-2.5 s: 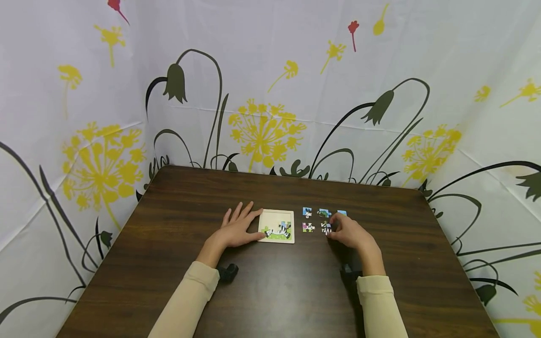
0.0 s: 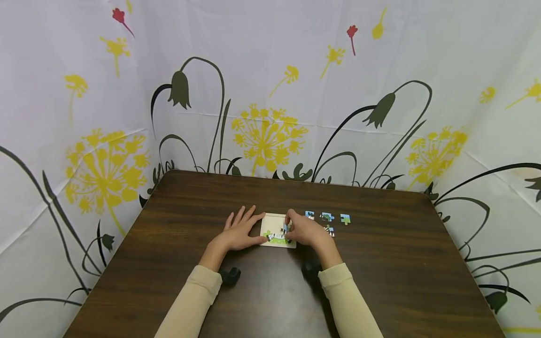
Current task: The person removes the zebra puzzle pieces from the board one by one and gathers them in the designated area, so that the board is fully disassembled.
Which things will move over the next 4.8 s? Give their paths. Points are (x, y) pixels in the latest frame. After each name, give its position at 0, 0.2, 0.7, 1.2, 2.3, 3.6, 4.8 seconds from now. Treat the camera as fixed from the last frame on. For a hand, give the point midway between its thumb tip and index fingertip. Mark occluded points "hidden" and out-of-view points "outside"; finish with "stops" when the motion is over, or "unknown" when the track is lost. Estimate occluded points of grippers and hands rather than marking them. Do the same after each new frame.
blue-green zebra edge puzzle piece: (286, 228) (286, 228) (286, 229) (287, 227) (325, 230) (347, 234) hidden
right hand: (276, 229) (276, 229) (276, 229) (275, 228) (310, 228) (340, 234) (297, 227)

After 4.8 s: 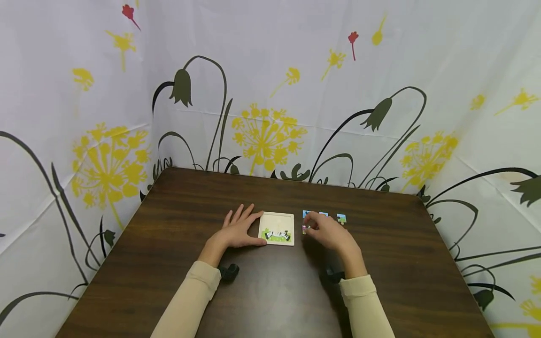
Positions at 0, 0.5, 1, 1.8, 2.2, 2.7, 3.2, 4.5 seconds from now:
green grass corner puzzle piece: (265, 234) (265, 234) (265, 234) (266, 234) (265, 234) (266, 235) (266, 235) (313, 244)
right hand: (295, 226) (258, 230) (257, 232) (258, 229) (259, 229) (260, 231) (260, 231) (305, 239)

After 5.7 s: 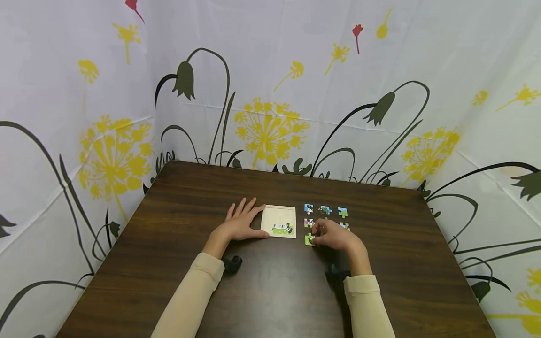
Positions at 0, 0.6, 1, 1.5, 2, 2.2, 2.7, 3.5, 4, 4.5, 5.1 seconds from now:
zebra legs edge puzzle piece: (278, 230) (278, 230) (278, 230) (276, 229) (276, 229) (277, 228) (277, 228) (278, 226) (301, 233) (326, 239) (326, 242)
right hand: (302, 238) (291, 229) (271, 226) (266, 229) (263, 229) (264, 229) (265, 228) (262, 223) (279, 227) (312, 237) (318, 240)

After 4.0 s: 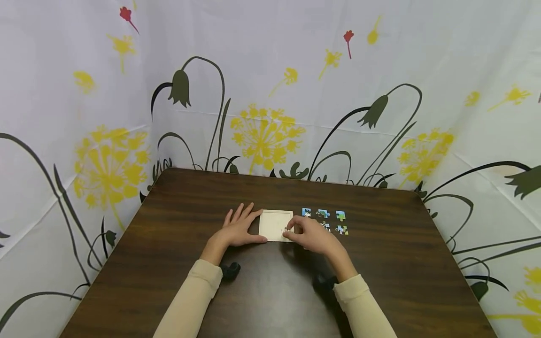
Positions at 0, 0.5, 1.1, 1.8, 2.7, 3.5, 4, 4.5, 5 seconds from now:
zebra legs edge puzzle piece: (299, 236) (323, 243) stops
green and black corner puzzle piece: (287, 231) (287, 231) (287, 231) (287, 231) (287, 231) (288, 229) (287, 230) (288, 230) (318, 235)
right hand: (276, 231) (310, 241) (316, 244) (319, 244) (287, 225) (274, 229) (277, 225) (279, 226) (304, 230)

